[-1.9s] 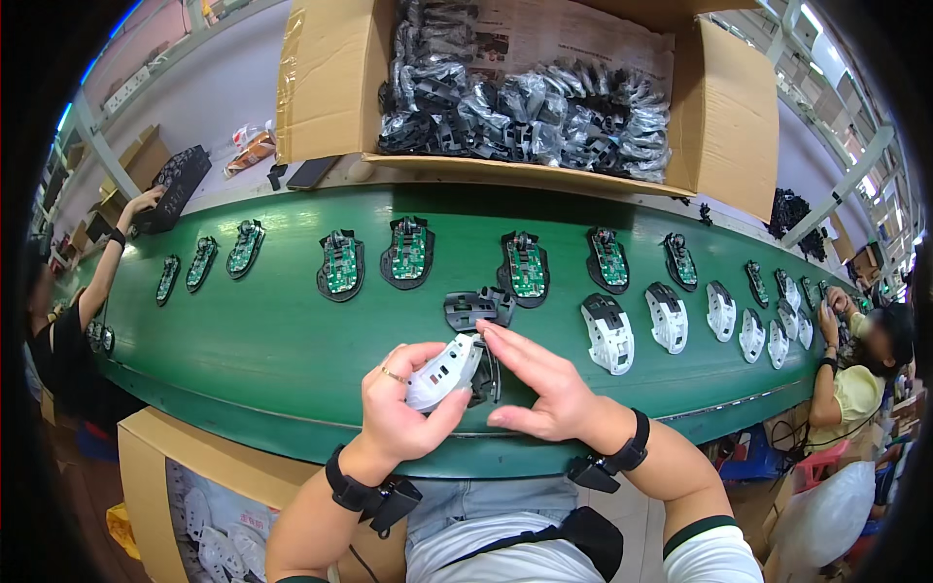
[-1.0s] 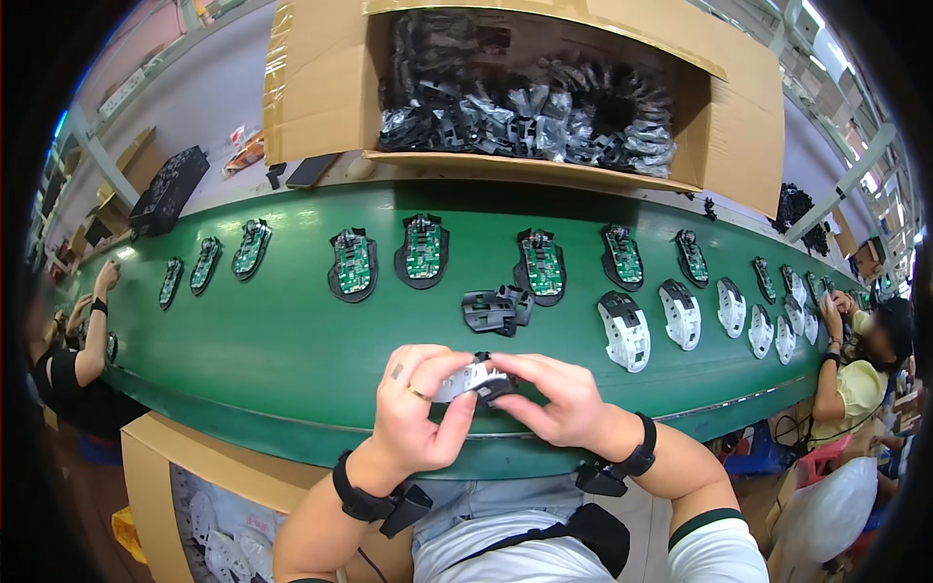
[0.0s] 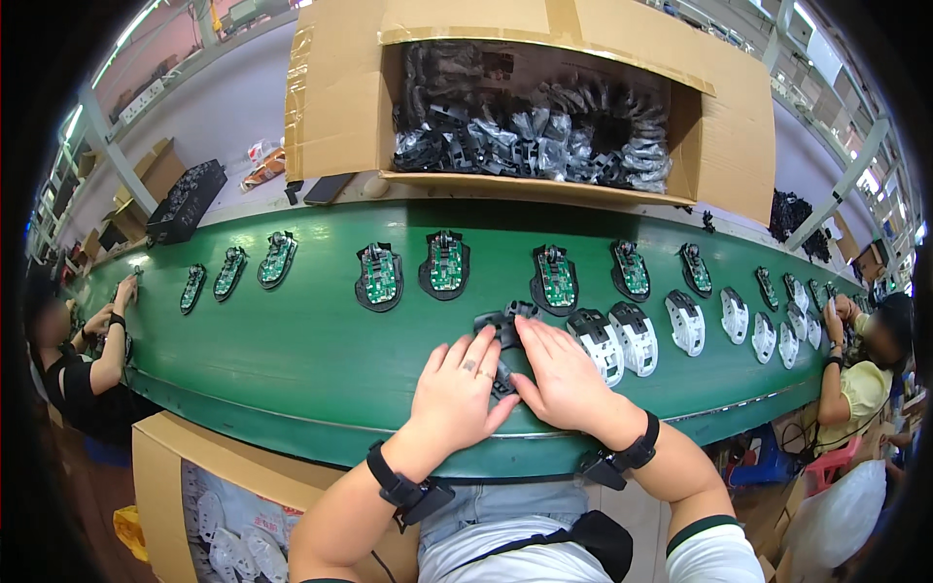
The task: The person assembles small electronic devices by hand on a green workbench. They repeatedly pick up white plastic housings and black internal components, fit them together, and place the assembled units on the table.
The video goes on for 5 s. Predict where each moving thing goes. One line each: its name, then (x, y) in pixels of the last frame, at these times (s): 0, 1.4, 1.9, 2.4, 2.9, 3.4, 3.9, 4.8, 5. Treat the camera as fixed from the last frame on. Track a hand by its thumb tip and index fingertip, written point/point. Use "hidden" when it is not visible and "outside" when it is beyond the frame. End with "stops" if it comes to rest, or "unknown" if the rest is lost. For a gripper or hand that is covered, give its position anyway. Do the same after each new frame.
black plastic component: (504, 324) (466, 374) (404, 353) (352, 333) stops
black plastic component: (504, 379) (485, 384) (485, 360) (508, 358) (509, 352) (502, 349) (501, 342) (496, 335) (495, 335)
bunch of white mouse housings: hidden hidden hidden hidden hidden hidden (208, 515) (201, 519) (200, 496)
left hand: (509, 399)/(498, 342) (476, 406)/(468, 331) (395, 334)/(363, 304) (254, 493)/(215, 483) (258, 536)/(197, 499) (254, 517)/(205, 496) (232, 512)/(188, 499) (236, 527)/(214, 524) (231, 516)/(206, 508)
right hand: (517, 379)/(520, 322) (474, 401)/(474, 342) (506, 374)/(498, 323) (536, 364)/(523, 315) (534, 361)/(524, 315) (529, 356)/(522, 312) (528, 349)/(523, 308) (521, 343)/(517, 306) (520, 344)/(517, 308)

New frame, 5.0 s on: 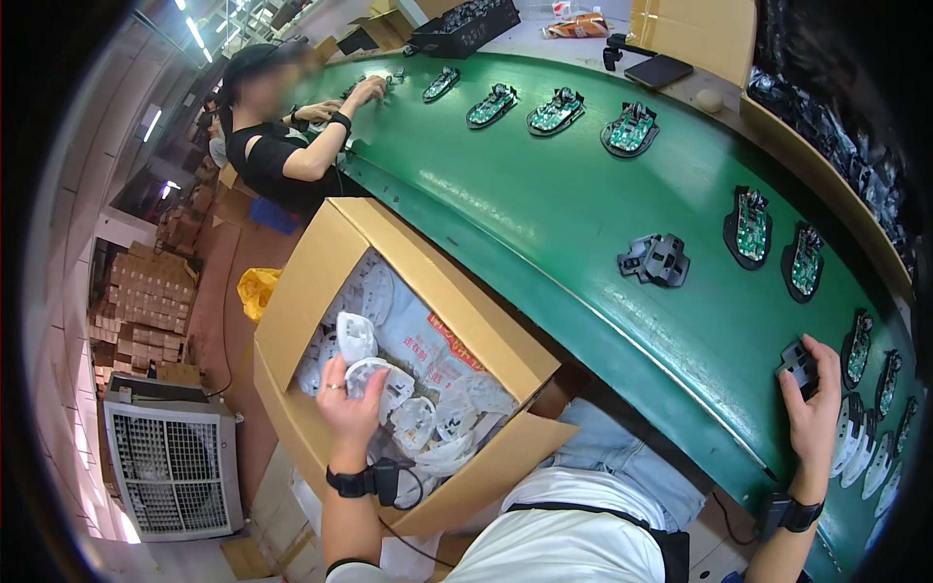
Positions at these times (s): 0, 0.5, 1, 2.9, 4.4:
black plastic component: (799, 367) (796, 354) (805, 359) (806, 363) (795, 348)
bunch of white mouse housings: (356, 338) (450, 139) (465, 127) stops
white mouse housing: (380, 383) (453, 183) (384, 187) stops
bunch of white mouse housings: hidden hidden hidden (401, 333) (446, 160)
left hand: (383, 373)/(357, 354) (463, 160)/(441, 119) (326, 342)/(297, 291) (408, 396)/(402, 312) (462, 199)/(473, 155)
right hand: (791, 380)/(807, 342) (784, 364)/(804, 333) (793, 369)/(810, 336) (798, 368)/(815, 341) (780, 361)/(805, 327)

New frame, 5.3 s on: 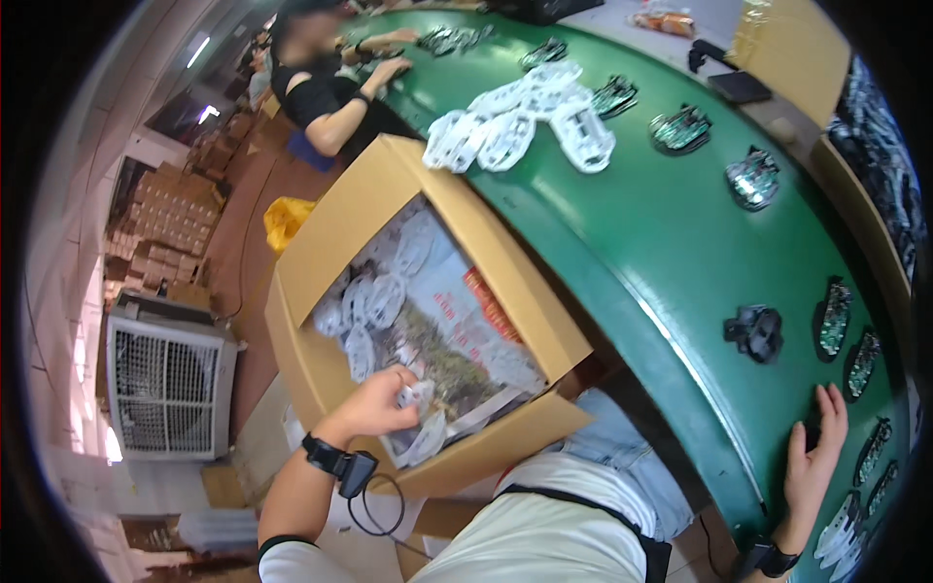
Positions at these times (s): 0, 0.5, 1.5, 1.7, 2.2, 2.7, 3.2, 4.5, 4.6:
black plastic component: (811, 423) (812, 414) (803, 383) (783, 384) (779, 364) (805, 357) (786, 360) (827, 414) (827, 414)
white mouse housing: (417, 395) (543, 166) (550, 170) stops
white mouse housing: hidden hidden (799, 277) (787, 260) (736, 275) (761, 302) (755, 337) (811, 427) (811, 427)
left hand: (413, 411)/(417, 391) (538, 199)/(536, 141) (781, 255)/(784, 214) (775, 249)/(774, 217) (720, 301)/(730, 264) (747, 324)/(745, 288) (737, 363)/(741, 322) (741, 282)/(728, 280) (743, 293)/(729, 289)
right hand: (806, 432)/(824, 390) (804, 420)/(822, 381) (781, 411)/(813, 368) (760, 407)/(797, 360) (738, 375)/(780, 331) (763, 373)/(811, 319) (743, 370)/(788, 314) (855, 324)/(869, 305) (855, 240)/(878, 212)

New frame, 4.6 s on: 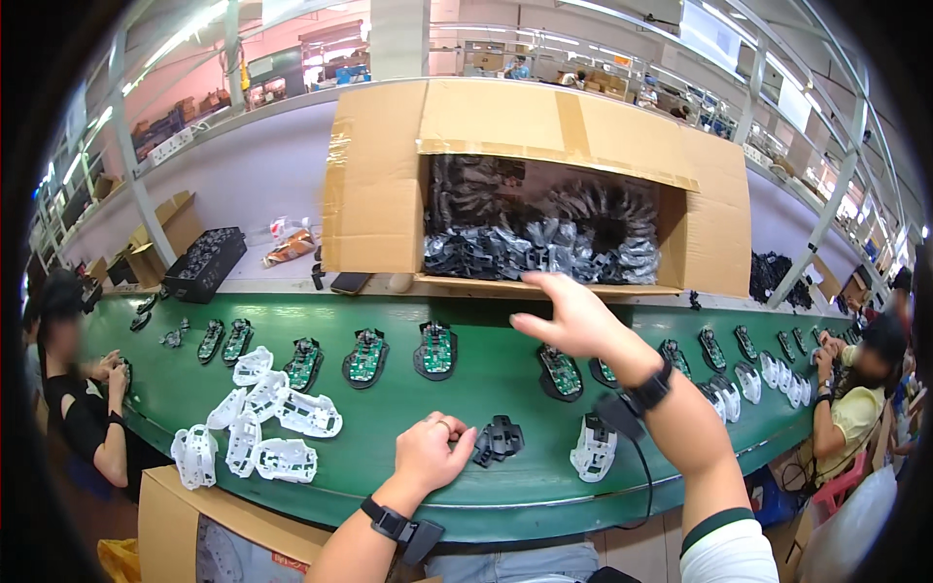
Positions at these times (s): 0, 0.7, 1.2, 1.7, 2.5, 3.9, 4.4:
bunch of black plastic components: (446, 255) (445, 254) (438, 243) (426, 240) (427, 244) (465, 413) (405, 429)
left hand: (471, 430)/(461, 435) (477, 430)/(472, 434) (475, 432)/(471, 434) (476, 436)/(473, 438) (473, 443)/(471, 439) (433, 442)/(424, 411) (485, 390)/(468, 356)
right hand: (519, 322)/(529, 277) (449, 271)/(459, 236) (447, 252)/(456, 233) (421, 271)/(452, 213) (429, 253)/(449, 232) (496, 442)/(515, 389) (532, 403)/(553, 367)

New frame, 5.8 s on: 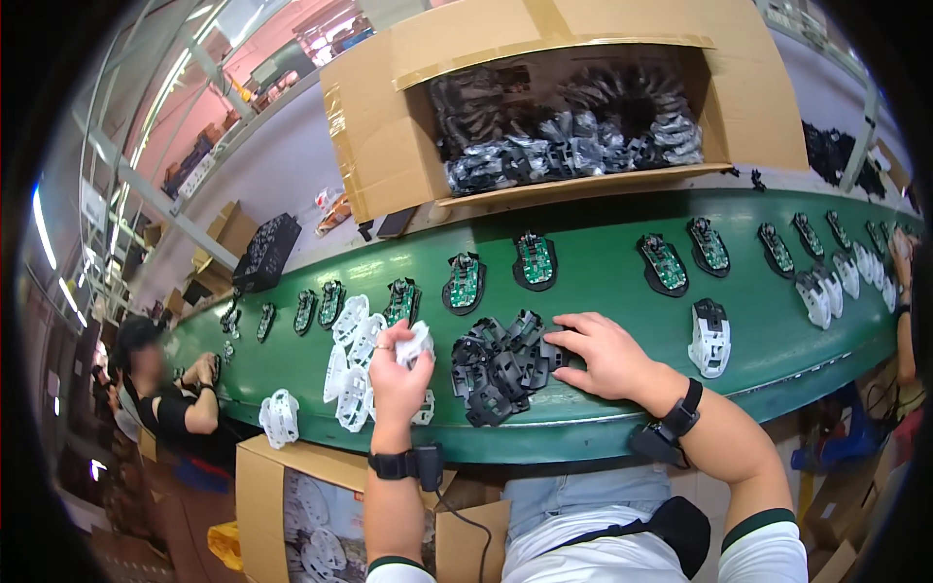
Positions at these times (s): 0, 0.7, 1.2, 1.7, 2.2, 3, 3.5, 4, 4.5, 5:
white mouse housing: (418, 408) (418, 408) (418, 408) (418, 408) (418, 408) (408, 349) (441, 341) (484, 369) (492, 368) (493, 395)
white mouse housing: (413, 345) (516, 345) (509, 380) (495, 377) (576, 341) (641, 315) stops
black plastic component: (554, 354) (542, 354) (531, 364) (500, 379) (573, 316) (642, 291) stops
black plastic component: hidden hidden hidden hidden hidden (567, 327) (579, 338) (537, 345) (505, 372) (509, 385)
left hand: (428, 352)/(413, 334) (517, 379)/(503, 348) (527, 399)/(518, 369) (508, 384)/(496, 360) (467, 369)/(453, 347) (423, 358)/(419, 344) (451, 349)/(422, 319) (504, 377)/(487, 343) (511, 389)/(487, 351) (526, 412)/(498, 366)
right hand: (562, 375)/(554, 334) (543, 399)/(540, 337) (533, 407)/(532, 339) (533, 397)/(525, 357) (602, 292)/(597, 298) (564, 345)/(584, 311) (579, 354)/(592, 292) (545, 372)/(542, 314) (516, 416)/(511, 324) (516, 420)/(507, 361)

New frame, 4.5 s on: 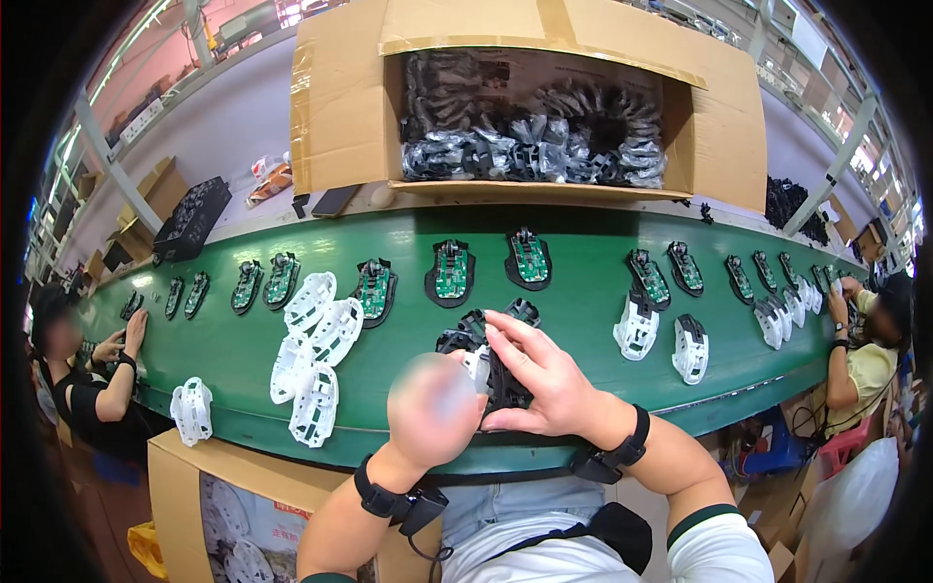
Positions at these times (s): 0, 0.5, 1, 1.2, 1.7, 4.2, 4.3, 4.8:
white mouse housing: (472, 373) (473, 404) (470, 411) (457, 424) (466, 366) (608, 312) stops
black plastic component: (499, 379) (498, 393) (499, 407) (481, 427) (486, 374) (603, 291) stops
white mouse housing: (337, 331) (337, 331) (337, 331) (337, 331) (337, 331) (431, 373) (423, 377) (438, 393)
black plastic component: hidden hidden hidden hidden hidden (457, 364) (450, 367) (465, 382)
left hand: (483, 397)/(459, 353) (501, 423)/(478, 371) (477, 419)/(462, 392) (475, 426)/(455, 413) (459, 404)/(430, 348) (446, 392)/(426, 358) (442, 395)/(421, 358) (454, 411)/(443, 366)
right hand: (487, 426)/(492, 325) (485, 430)/(476, 365) (481, 430)/(471, 387) (486, 443)/(473, 418) (506, 395)/(497, 365) (475, 380)/(458, 322) (457, 404)/(451, 328) (452, 413)/(451, 366)

